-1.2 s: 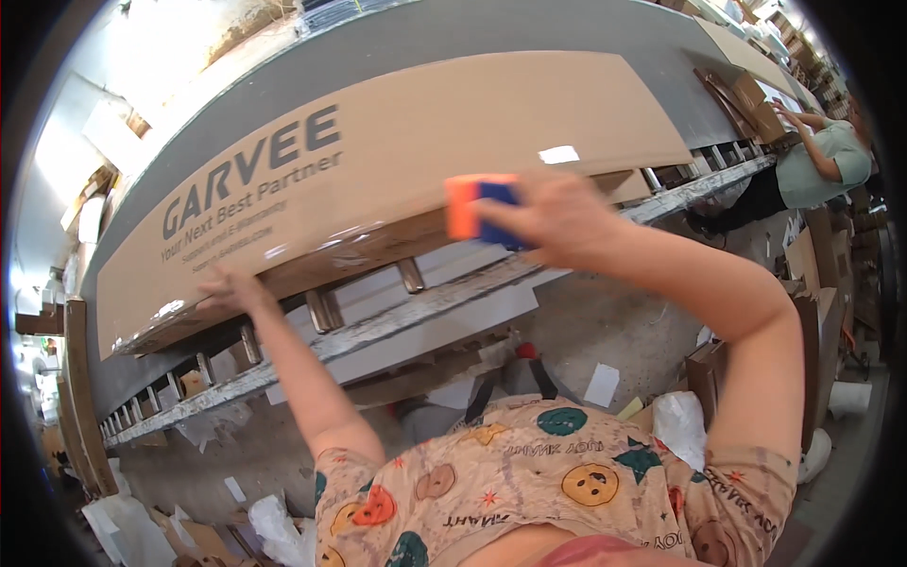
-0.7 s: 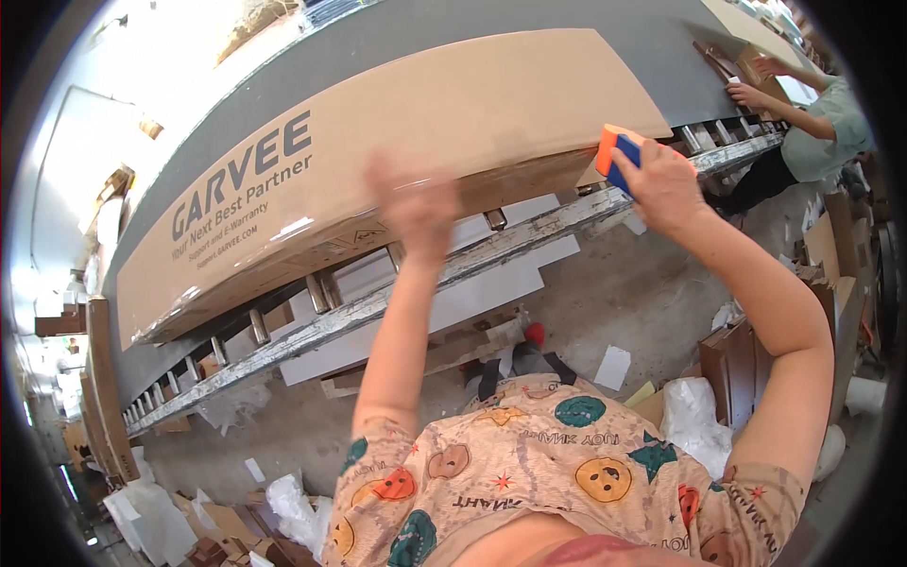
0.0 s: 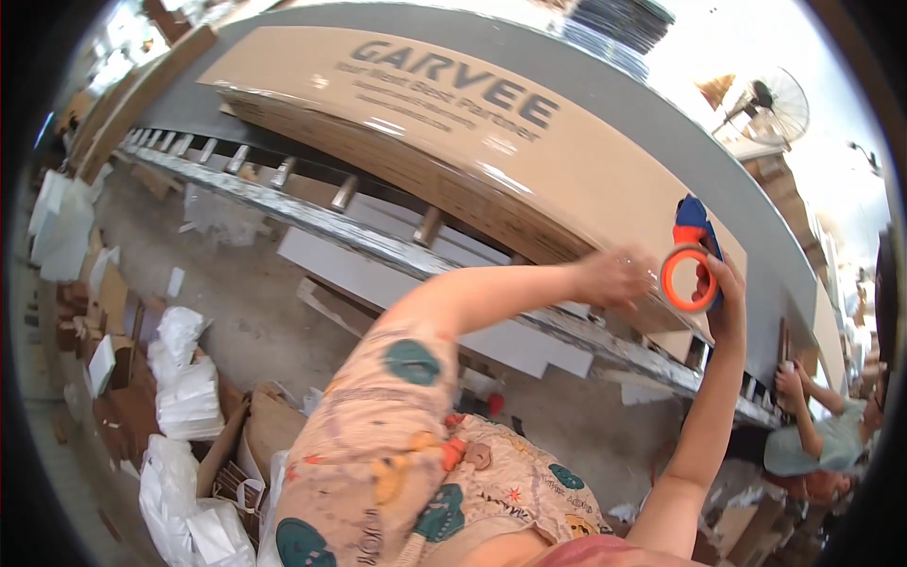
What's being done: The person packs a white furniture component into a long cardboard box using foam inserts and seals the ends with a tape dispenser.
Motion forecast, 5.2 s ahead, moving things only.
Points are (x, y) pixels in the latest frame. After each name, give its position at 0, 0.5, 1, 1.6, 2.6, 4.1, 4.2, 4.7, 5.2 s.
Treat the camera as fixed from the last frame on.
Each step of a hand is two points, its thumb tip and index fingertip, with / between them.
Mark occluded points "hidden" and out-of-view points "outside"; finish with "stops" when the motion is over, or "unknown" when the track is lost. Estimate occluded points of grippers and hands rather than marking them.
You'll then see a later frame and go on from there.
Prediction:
long GARVEE cardboard box: (489, 149) (464, 139) (450, 138) (487, 200) (445, 247) (414, 183) (420, 167) (422, 156) (408, 152)
blue and orange tape dispenser: (692, 262) (587, 167) (587, 167) (587, 167) hidden (442, 191) (545, 216) (536, 243) (559, 358)
left hand: (629, 300)/(647, 277) (392, 155)/(355, 109) (533, 370)/(522, 367) (619, 436)/(593, 404) (536, 391)/(555, 381) (556, 373)/(538, 334) (551, 368)/(531, 327) (545, 359)/(519, 326) (527, 353)/(531, 303)
right hand: (713, 261)/(701, 245) (646, 171)/(646, 179) (678, 192)/(676, 184) (647, 307)/(652, 275) (608, 416)/(597, 412) (460, 199)/(468, 206) (569, 234)/(562, 235) (532, 285)/(548, 249) (555, 381)/(555, 342)

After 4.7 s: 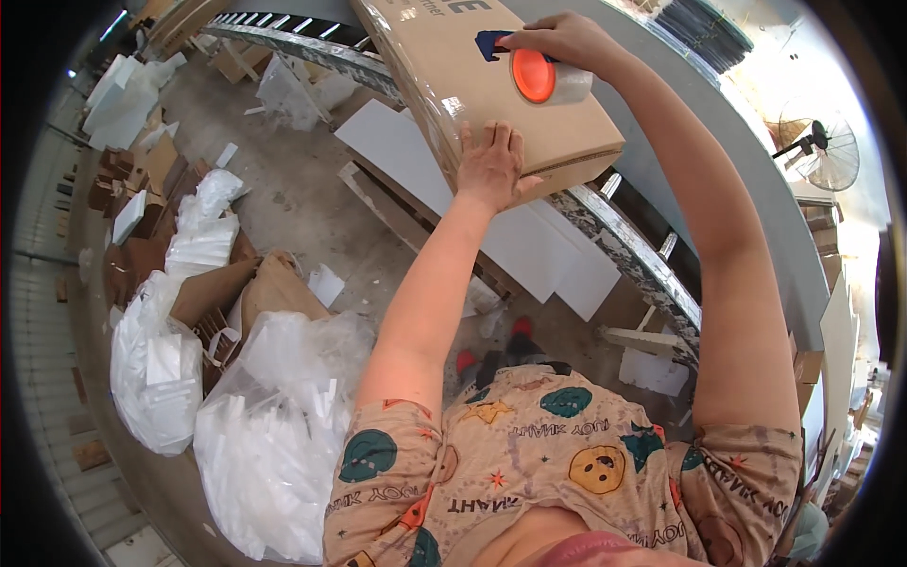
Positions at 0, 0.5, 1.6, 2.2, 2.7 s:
long GARVEE cardboard box: (475, 64) (471, 54) (463, 39) (413, 44) (428, 40)
blue and orange tape dispenser: (536, 69) (552, 213) (585, 203) (346, 228) (375, 233)
left hand: (534, 179)/(513, 134) (519, 173)/(526, 116) (530, 149)/(542, 98) (556, 111)/(561, 96) (419, 162)/(476, 141)
right hand: (513, 47)/(537, 54) (541, 209)/(549, 182) (620, 149)/(607, 159) (342, 200)/(386, 188) (377, 198)/(388, 196)

